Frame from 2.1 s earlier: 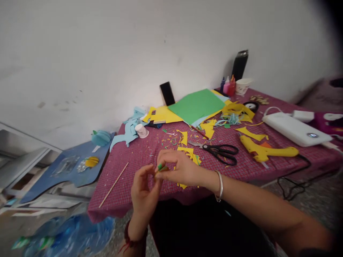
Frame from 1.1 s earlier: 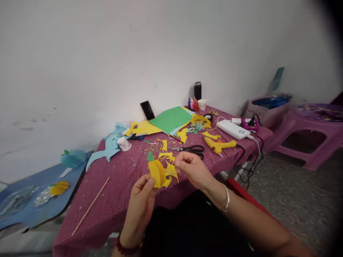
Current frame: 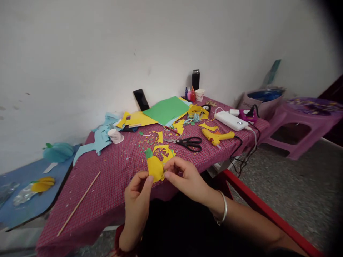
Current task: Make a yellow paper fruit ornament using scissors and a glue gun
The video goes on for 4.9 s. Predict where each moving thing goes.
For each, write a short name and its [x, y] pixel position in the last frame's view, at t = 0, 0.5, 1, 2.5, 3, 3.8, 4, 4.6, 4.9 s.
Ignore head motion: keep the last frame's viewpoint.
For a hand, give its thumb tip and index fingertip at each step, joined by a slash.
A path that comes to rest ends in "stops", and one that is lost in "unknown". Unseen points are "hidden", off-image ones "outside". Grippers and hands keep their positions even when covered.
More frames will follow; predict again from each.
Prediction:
yellow paper fruit ornament with green stem: [155, 168] [162, 172] [157, 172] [159, 171] [163, 175] stops
left hand: [152, 175]/[153, 176] [142, 177]/[148, 165] [152, 177]/[148, 167] [158, 175]/[156, 175] [153, 180]/[160, 174] [158, 181]/[159, 178] [157, 182]/[159, 179] [163, 178]/[156, 171] [165, 181]/[146, 164]

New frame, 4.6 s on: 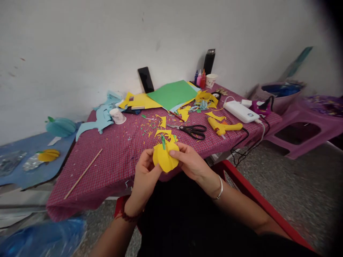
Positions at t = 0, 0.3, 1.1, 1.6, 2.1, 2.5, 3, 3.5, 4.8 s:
yellow paper fruit ornament with green stem: [166, 156] [164, 157] [165, 158] [164, 164] [166, 165] [166, 168] [167, 173] [172, 170] [162, 171]
left hand: [165, 160]/[159, 153] [166, 163]/[149, 145] [168, 165]/[161, 160] [158, 167]/[157, 158] [165, 166]/[160, 150] [161, 168]/[165, 159] [165, 173]/[164, 175] [169, 172]/[167, 174] [165, 172]/[164, 164]
right hand: [168, 152]/[167, 150] [165, 158]/[171, 158] [169, 160]/[166, 162] [170, 160]/[166, 162] [170, 164]/[167, 166] [172, 167]/[166, 171] [170, 170]/[166, 175] [178, 162]/[169, 166] [168, 168]/[172, 168]

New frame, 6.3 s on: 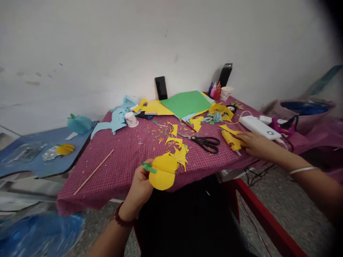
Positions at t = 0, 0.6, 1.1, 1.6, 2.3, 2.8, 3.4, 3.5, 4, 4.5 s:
yellow paper fruit ornament with green stem: [162, 172] [166, 175] [167, 175] [167, 177] [166, 177] [168, 176] [165, 174] [164, 172] [159, 170] [153, 167]
yellow glue gun: [233, 141] [262, 151] [209, 187] [204, 185] [206, 186] [202, 187] [207, 184] [208, 183] [208, 184] [205, 186]
left hand: [165, 175]/[161, 163] [167, 175]/[165, 167] [163, 171]/[164, 162] [163, 172]/[162, 161] [161, 172]/[163, 161] [161, 171]/[162, 161] [159, 170]/[161, 160] [158, 169]/[159, 159] [152, 166]/[152, 155] [147, 163]/[144, 151]
right hand: [245, 147]/[233, 139] [241, 159]/[233, 152] [199, 200]/[199, 190] [194, 196]/[195, 188] [196, 195]/[197, 188] [194, 195]/[199, 191] [197, 190]/[205, 191] [197, 190]/[205, 190] [198, 190]/[205, 190] [197, 192]/[204, 193]

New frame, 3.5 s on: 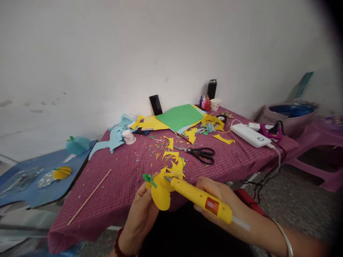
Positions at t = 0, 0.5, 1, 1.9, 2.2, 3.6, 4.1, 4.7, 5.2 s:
yellow paper fruit ornament with green stem: [161, 190] [155, 188] [150, 185] [150, 184] [150, 184] [158, 193] [157, 187] [151, 181] [149, 183]
yellow glue gun: [200, 198] [202, 198] [200, 201] [196, 204] [199, 204] [195, 205] [193, 206] [193, 207] [197, 209]
left hand: [154, 187]/[155, 176] [148, 184]/[148, 173] [143, 181]/[140, 169] [143, 181]/[142, 169] [144, 181]/[142, 169] [158, 187]/[159, 180] [155, 185]/[155, 177] [146, 182]/[147, 173] [146, 180]/[148, 173]
right hand: [193, 206]/[202, 206] [195, 206]/[202, 206] [193, 208]/[201, 209] [192, 211]/[197, 210] [194, 210]/[200, 211] [191, 218]/[195, 213] [190, 218]/[196, 214] [188, 217]/[195, 214] [190, 219]/[198, 216]

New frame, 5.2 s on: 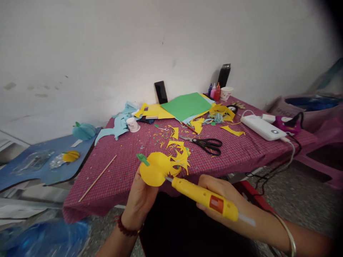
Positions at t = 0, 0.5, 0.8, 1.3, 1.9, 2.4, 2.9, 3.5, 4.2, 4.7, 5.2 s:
yellow paper fruit ornament with green stem: [155, 169] [155, 169] [159, 170] [171, 179] [160, 172] [165, 174] [172, 183] [172, 184] [171, 182] [173, 184] [174, 184]
yellow glue gun: [204, 197] [200, 197] [198, 200] [203, 192] [207, 191] [205, 188] [204, 191] [206, 179] [205, 193] [205, 196] [206, 193]
left hand: [152, 166]/[153, 160] [152, 167]/[152, 161] [158, 168]/[157, 161] [172, 177]/[165, 174] [159, 168]/[163, 162] [163, 170]/[167, 166] [172, 178]/[171, 172] [170, 178]/[169, 173] [171, 176]/[169, 172] [176, 179]/[173, 177] [176, 181]/[173, 178]
right hand: [196, 206]/[204, 203] [195, 206]/[201, 203] [193, 208]/[199, 204] [197, 201]/[202, 198] [200, 207]/[207, 201] [200, 202]/[203, 195] [202, 206]/[207, 199] [202, 193]/[203, 189] [200, 205]/[208, 200] stops

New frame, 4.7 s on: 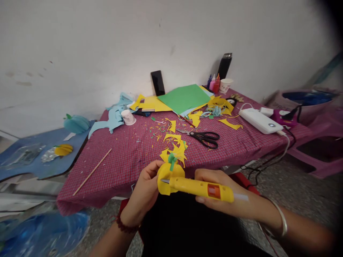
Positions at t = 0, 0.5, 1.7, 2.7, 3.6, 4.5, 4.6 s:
yellow glue gun: [201, 188] [203, 186] [205, 176] [203, 185] [205, 181] [201, 188] [200, 187]
right hand: [195, 201]/[203, 195] [196, 198]/[205, 193] [199, 186]/[205, 184] [197, 197]/[204, 192] [198, 189]/[204, 188] [195, 200]/[203, 194] [194, 199]/[202, 194]

